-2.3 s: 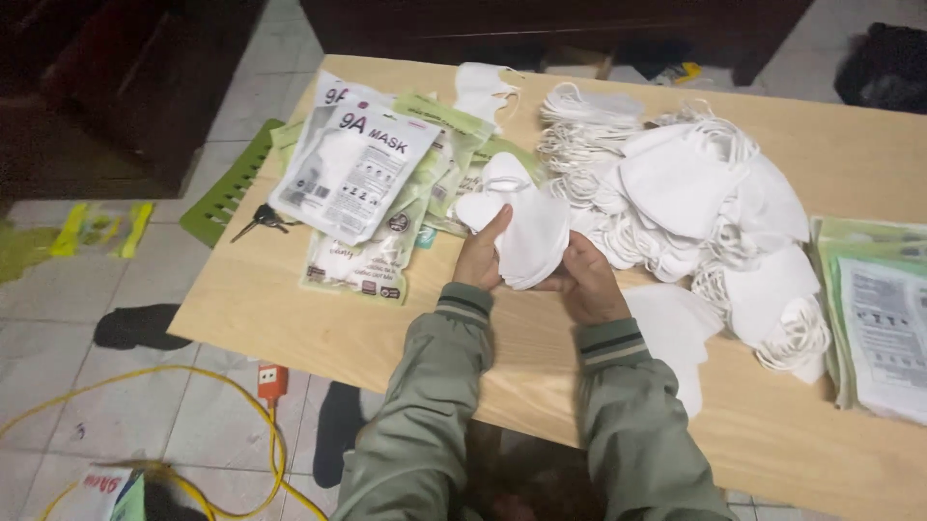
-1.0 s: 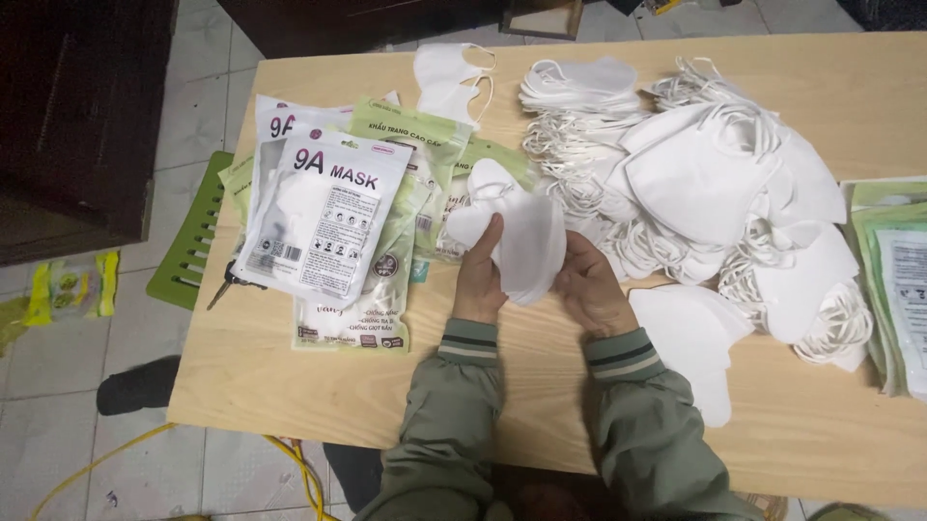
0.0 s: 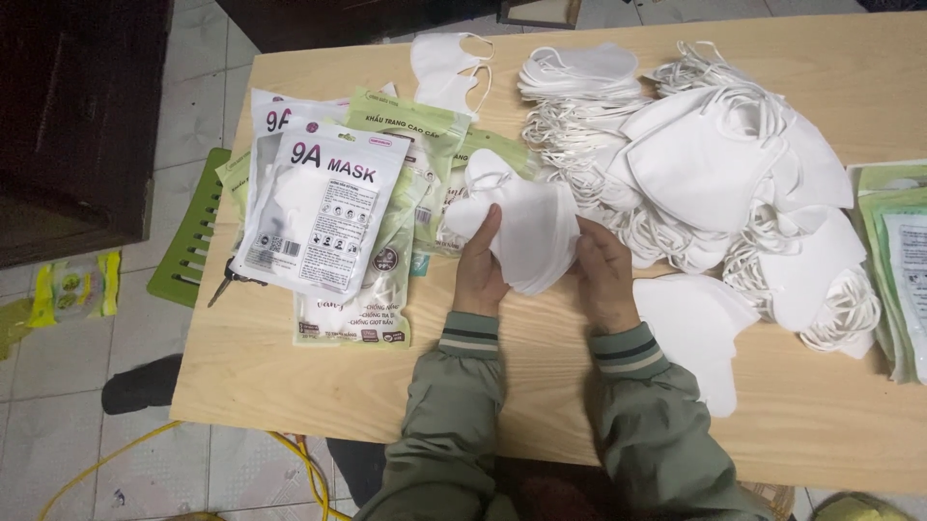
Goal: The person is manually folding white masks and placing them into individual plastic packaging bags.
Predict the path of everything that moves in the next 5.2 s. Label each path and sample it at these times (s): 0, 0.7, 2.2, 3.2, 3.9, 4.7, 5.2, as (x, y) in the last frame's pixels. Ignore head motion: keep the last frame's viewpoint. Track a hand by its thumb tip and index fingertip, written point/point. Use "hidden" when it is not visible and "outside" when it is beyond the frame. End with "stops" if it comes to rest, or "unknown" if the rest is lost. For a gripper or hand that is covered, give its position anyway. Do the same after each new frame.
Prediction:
right hand: (588, 237)/(568, 217) (580, 238)/(574, 216) (571, 240)/(571, 215) (585, 233)/(579, 208) (576, 237)/(575, 210) stops

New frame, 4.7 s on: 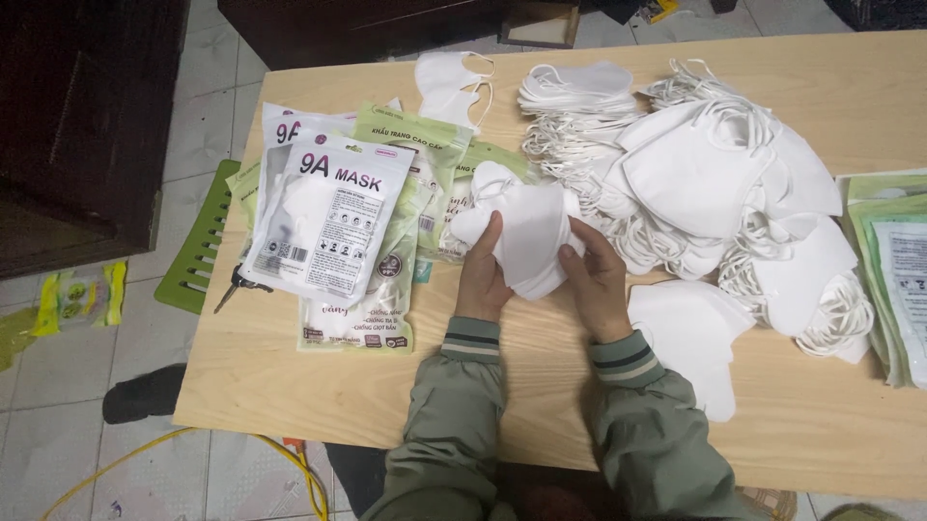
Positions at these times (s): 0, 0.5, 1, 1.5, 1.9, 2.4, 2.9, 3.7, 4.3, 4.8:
stack of folded white masks: (524, 237) (524, 237) (530, 237) (525, 229) (526, 224) (519, 223) (419, 265) (698, 407) (608, 409) (590, 401)
clear mask bag with red 9A lettering: (904, 300) (904, 300) (904, 300) (904, 300) (904, 300) outside (565, 331) (534, 318) (514, 329) (521, 337)
left hand: (498, 212)/(520, 208) (499, 210)/(521, 206) (502, 216)/(514, 208) (524, 225)/(521, 208) (515, 218)/(523, 203) (508, 220)/(517, 205) (415, 268)/(432, 229) (534, 388)/(532, 356) (537, 369)/(539, 361) (551, 388)/(555, 379)
right hand: (567, 246)/(568, 219) (568, 244)/(567, 218) (566, 244)/(593, 199) (565, 243)/(593, 207) (849, 333)/(866, 302) outside (531, 409)/(530, 388) (718, 421)/(730, 389) (640, 426)/(647, 386) (592, 391)/(607, 366)

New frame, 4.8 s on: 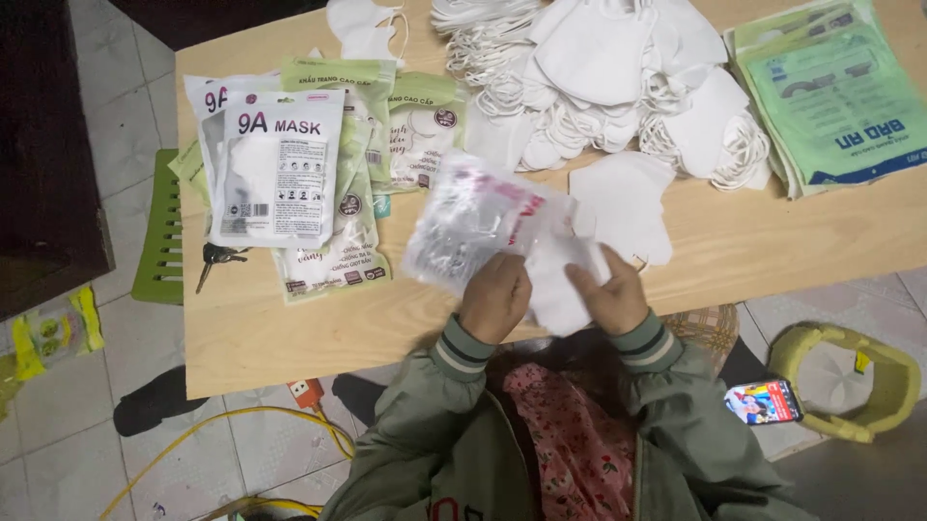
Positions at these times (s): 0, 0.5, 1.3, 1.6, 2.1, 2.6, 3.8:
stack of folded white masks: (559, 275) (531, 242) (522, 262) (494, 259) (324, 143) hidden hidden
clear mask bag with red 9A lettering: (485, 229) (493, 227) (525, 264) (492, 262) (326, 138) (404, 95) (404, 95)
left hand: (524, 271)/(526, 265) (537, 284)/(530, 283) (459, 284)/(447, 240) (467, 282)/(457, 262) (304, 172)/(307, 184) (451, 199)/(445, 183) (515, 202)/(520, 180)
right hand: (559, 265)/(568, 242) (526, 284)/(524, 261) (553, 254)/(555, 234) (561, 251)/(559, 227) (560, 267)/(554, 250) (631, 210)/(665, 179) (633, 209)/(657, 188)

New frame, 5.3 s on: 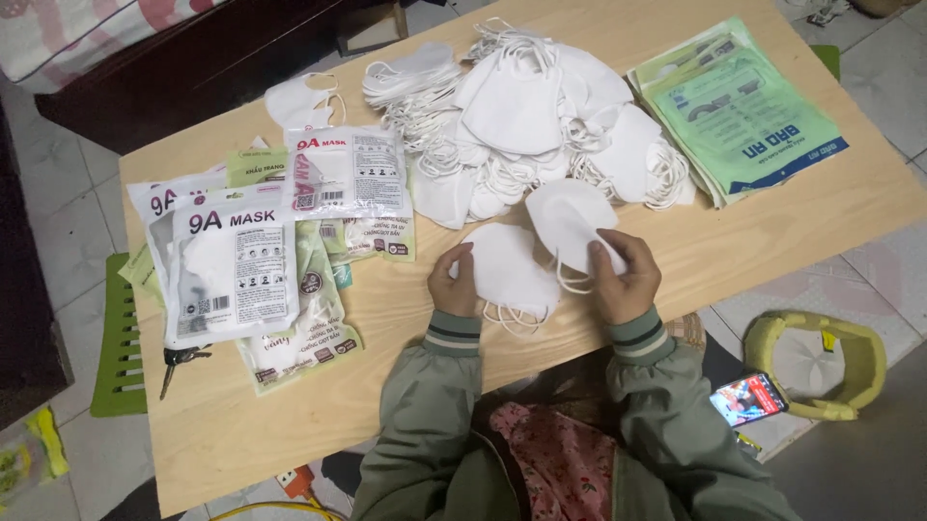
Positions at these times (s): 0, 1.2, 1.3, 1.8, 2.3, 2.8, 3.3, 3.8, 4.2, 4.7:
small stack of white masks: (574, 226) (601, 219) (601, 219) (601, 219) (601, 219) (601, 219) (601, 219) (601, 219) (601, 219) (589, 229)
single white mask: hidden (602, 207) (602, 207) (595, 221) (598, 230) (520, 283) (522, 283) (522, 283) hidden hidden
single white mask: hidden hidden hidden hidden hidden (602, 223) (592, 226) (599, 226) (518, 279) (519, 282)
left hand: (464, 253)/(467, 245) (483, 256)/(482, 242) (481, 257)/(481, 243) (481, 258)/(482, 244) (479, 256)/(482, 244) (482, 252)/(486, 244) (482, 256)/(483, 243) (481, 253)/(485, 243) (478, 248)/(485, 243) (486, 255)/(467, 227)
right hand: (595, 241)/(601, 231) (612, 270)/(602, 255) (601, 280)/(595, 259) (620, 213)/(633, 191) (642, 201)/(652, 193) (537, 249)/(539, 241) (613, 220)/(632, 197) (633, 202)/(642, 197) (543, 258)/(544, 249) (615, 223)/(637, 196)

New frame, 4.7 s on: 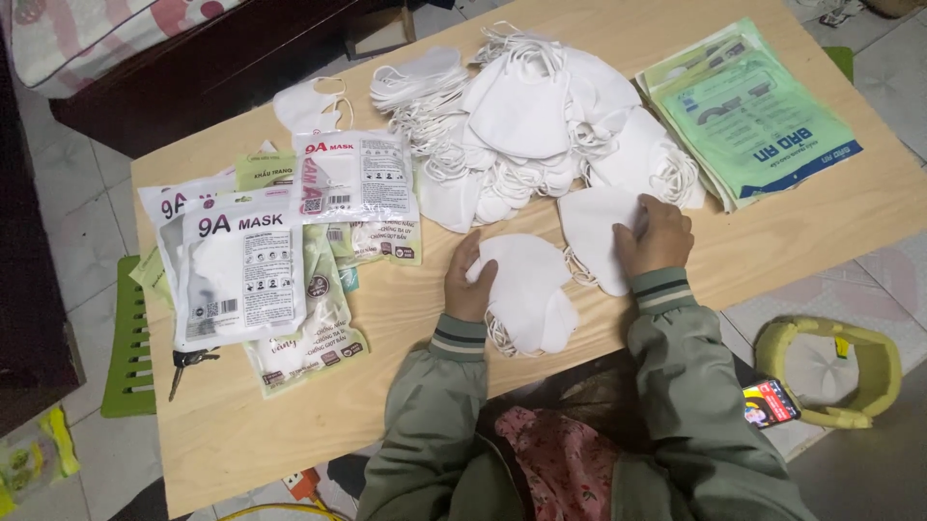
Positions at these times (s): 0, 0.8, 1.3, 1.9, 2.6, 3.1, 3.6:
left hand: (491, 259)/(473, 231) (492, 262)/(488, 244) stops
right hand: (622, 227)/(644, 200) (635, 215)/(640, 213) (624, 227)/(634, 209) (626, 228)/(633, 214) (632, 222)/(633, 220) (615, 222)/(625, 212) (627, 215)/(626, 203)

